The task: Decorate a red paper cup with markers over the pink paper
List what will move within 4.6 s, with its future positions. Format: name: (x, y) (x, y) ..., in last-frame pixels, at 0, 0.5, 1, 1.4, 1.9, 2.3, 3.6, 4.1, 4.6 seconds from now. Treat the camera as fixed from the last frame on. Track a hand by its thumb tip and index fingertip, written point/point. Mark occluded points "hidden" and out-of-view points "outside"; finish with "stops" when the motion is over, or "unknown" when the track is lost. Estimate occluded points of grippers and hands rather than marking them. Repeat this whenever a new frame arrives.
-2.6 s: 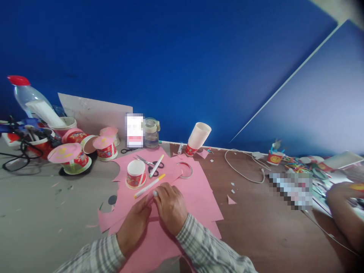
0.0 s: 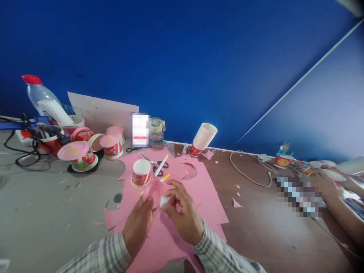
pink paper circle: (155, 194) (156, 199) (156, 204) (156, 208) (159, 205) (159, 205) hidden (157, 208) (155, 210)
small white glue stick: (164, 201) (164, 198) (167, 194) (157, 194) (167, 188) (161, 190) (166, 194) (158, 194) (156, 197)
right hand: (163, 204)/(163, 198) (163, 202)/(164, 201) (166, 195)/(165, 193) (158, 195)/(156, 197) (168, 191)/(165, 188) (163, 191)/(160, 192) (166, 197)/(163, 195) (160, 195)/(158, 199) (159, 198)/(155, 199)

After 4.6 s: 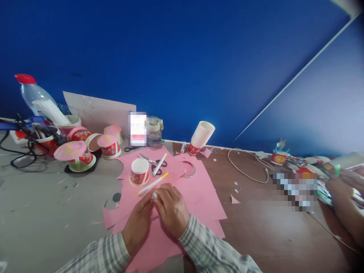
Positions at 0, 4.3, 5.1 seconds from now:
pink paper circle: (154, 209) hidden (156, 200)
small white glue stick: (155, 196) (158, 194) (176, 181)
right hand: (158, 197)/(154, 197) (159, 195)/(158, 197) (179, 182)/(176, 176)

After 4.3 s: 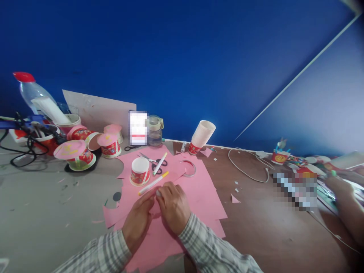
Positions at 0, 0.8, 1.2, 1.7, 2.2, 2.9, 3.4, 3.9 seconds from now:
pink paper circle: hidden (156, 199) (155, 200) (155, 200) (153, 198) (154, 198) (158, 199) (162, 188)
small white glue stick: (158, 193) (176, 180) (175, 180) (175, 179) (177, 182) hidden hidden hidden
right hand: (159, 194)/(158, 196) (180, 181)/(177, 175) (177, 181)/(175, 175) (177, 179)/(175, 176) (176, 183)/(174, 178) (171, 187)/(164, 188) (168, 190)/(170, 200) (175, 178)/(180, 189)

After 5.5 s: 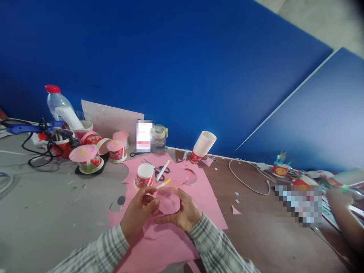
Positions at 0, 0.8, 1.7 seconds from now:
pink paper circle: (167, 200) (138, 169) (145, 172)
red paper cup: (145, 177) (138, 182) (142, 182)
left hand: (158, 200)/(156, 191) (147, 186)/(137, 168) (146, 185)/(144, 177)
right hand: (174, 188)/(160, 190) (134, 175)/(137, 156) (151, 159)/(145, 151)

